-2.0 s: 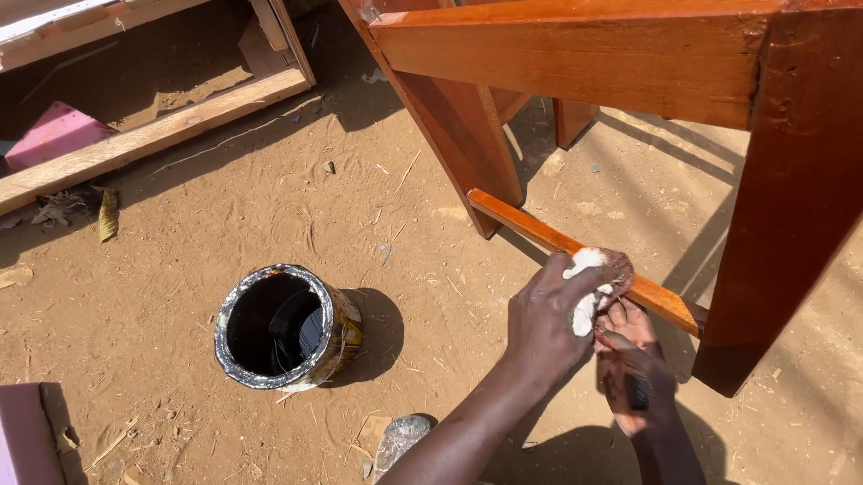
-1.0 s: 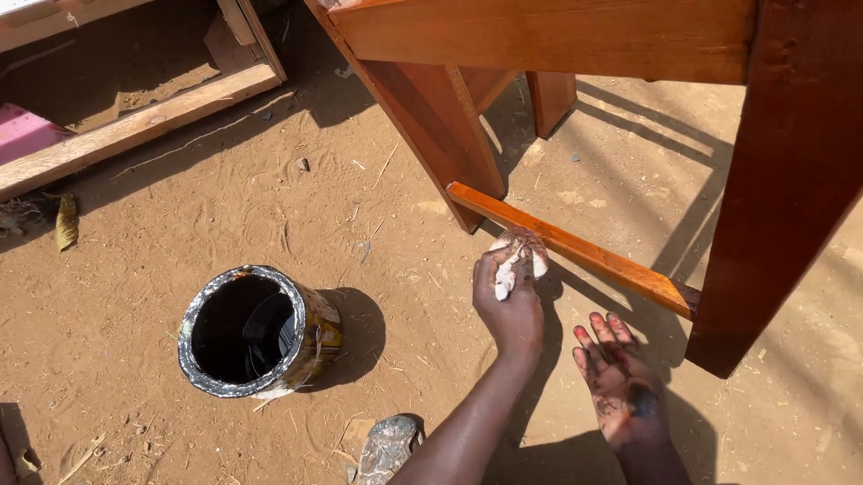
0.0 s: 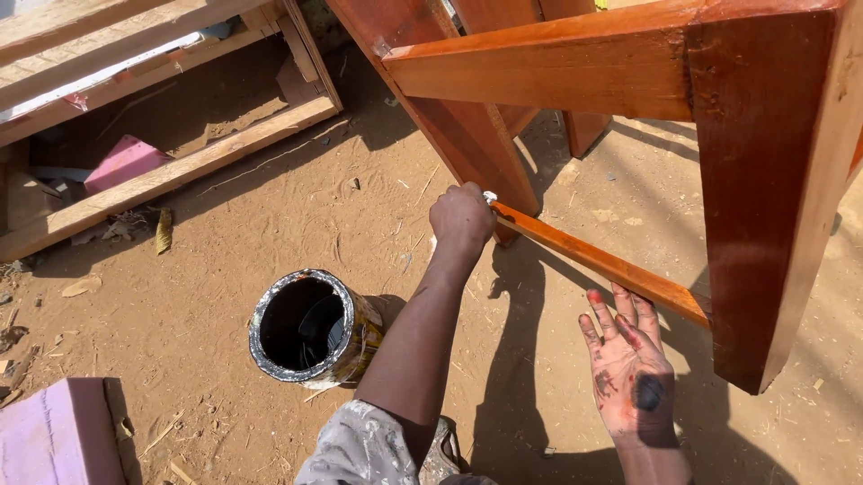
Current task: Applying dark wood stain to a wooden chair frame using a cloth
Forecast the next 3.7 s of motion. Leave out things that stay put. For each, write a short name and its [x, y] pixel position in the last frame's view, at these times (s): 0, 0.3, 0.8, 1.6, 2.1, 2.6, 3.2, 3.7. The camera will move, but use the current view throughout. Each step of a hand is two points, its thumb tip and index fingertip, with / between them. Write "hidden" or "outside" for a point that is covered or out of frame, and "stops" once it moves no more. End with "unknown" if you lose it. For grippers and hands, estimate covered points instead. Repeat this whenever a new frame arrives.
stained white cloth: [485, 201] [474, 189] [469, 210] [491, 194] [554, 255] [630, 313] [614, 282] [268, 362]
left hand: [484, 210]/[476, 201] [477, 200]/[480, 189] [468, 193]/[454, 205] [495, 200]/[490, 208] [531, 277]/[565, 235] [644, 334]/[645, 319] [609, 285]/[614, 271] [280, 359]/[282, 352]
right hand: [627, 324]/[638, 294] [620, 321]/[626, 289] [631, 329]/[628, 292] [609, 325]/[603, 289] [617, 348]/[615, 305] [670, 366]/[665, 335] [664, 390]/[654, 354] [481, 357]/[462, 343]

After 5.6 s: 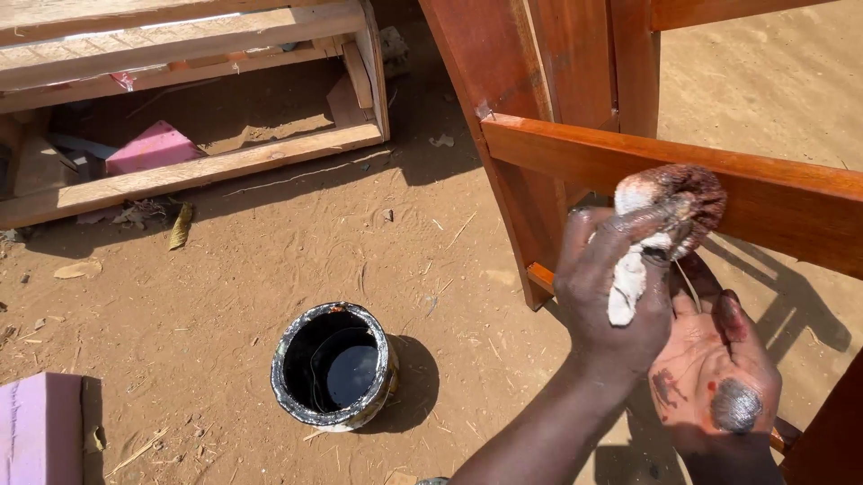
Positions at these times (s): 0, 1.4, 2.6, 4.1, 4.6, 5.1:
stained white cloth: [661, 222] [857, 254] [648, 134] outside outside outside
left hand: [557, 252]/[561, 216] [843, 280]/outside [662, 113]/[644, 124] outside outside outside
right hand: [751, 290]/[758, 266] [751, 384]/[724, 349] [732, 404]/[679, 357] outside outside outside

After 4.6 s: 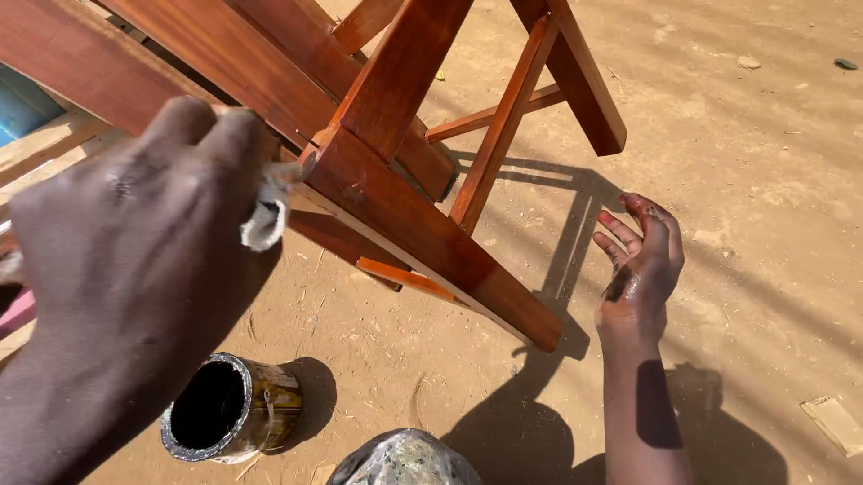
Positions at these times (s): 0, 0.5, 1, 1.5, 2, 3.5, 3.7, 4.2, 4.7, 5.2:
stained white cloth: [267, 213] [416, 280] outside [107, 427] [229, 396] outside outside outside outside [154, 126]
left hand: [221, 201]/[221, 181] [438, 294]/[441, 244] outside [104, 440]/[114, 412] [236, 398]/[226, 404] outside outside outside outside [165, 130]/[166, 126]
right hand: [644, 220]/[631, 201] [731, 299]/[694, 284] [242, 295]/[240, 321] [212, 365]/[225, 372] [241, 385]/[252, 377] outside outside outside outside outside

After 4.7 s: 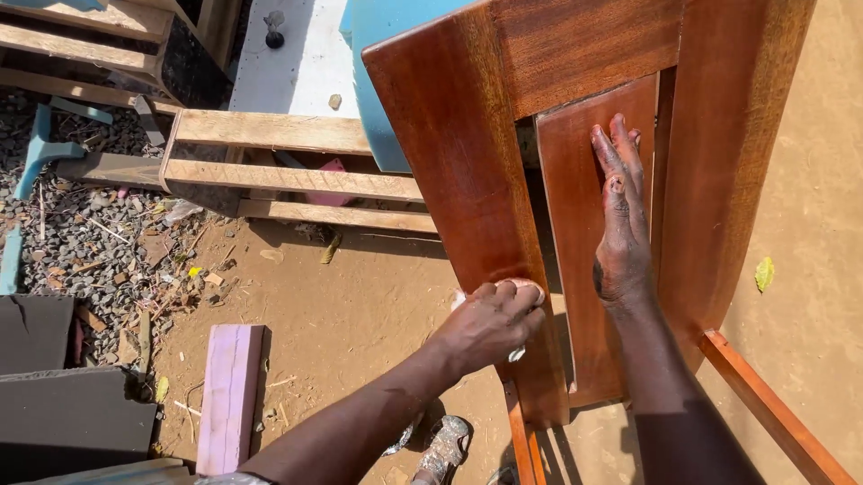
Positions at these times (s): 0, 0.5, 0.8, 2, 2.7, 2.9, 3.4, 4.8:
stained white cloth: [516, 299] [505, 370] [436, 206] [521, 378] [508, 352] [476, 242] [435, 157] [380, 407]
left hand: [522, 320]/[528, 315] [509, 394]/[513, 387] [438, 206]/[435, 215] [508, 408]/[527, 398] [507, 363]/[513, 355] [469, 231]/[473, 241] [414, 167]/[434, 146] [384, 412]/[381, 428]
right hand: [617, 180]/[600, 133] [577, 296]/[575, 259] [586, 314]/[582, 279] [617, 330]/[606, 300] [601, 351]/[594, 319] [596, 355]/[583, 324] [581, 352]/[578, 321] [429, 433]/[414, 437]

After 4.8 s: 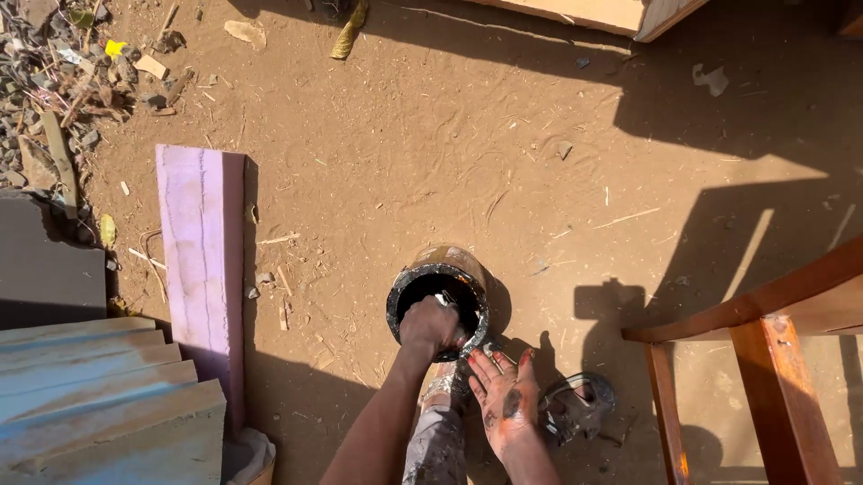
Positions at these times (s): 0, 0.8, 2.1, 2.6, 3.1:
stained white cloth: [444, 300] hidden hidden outside hidden

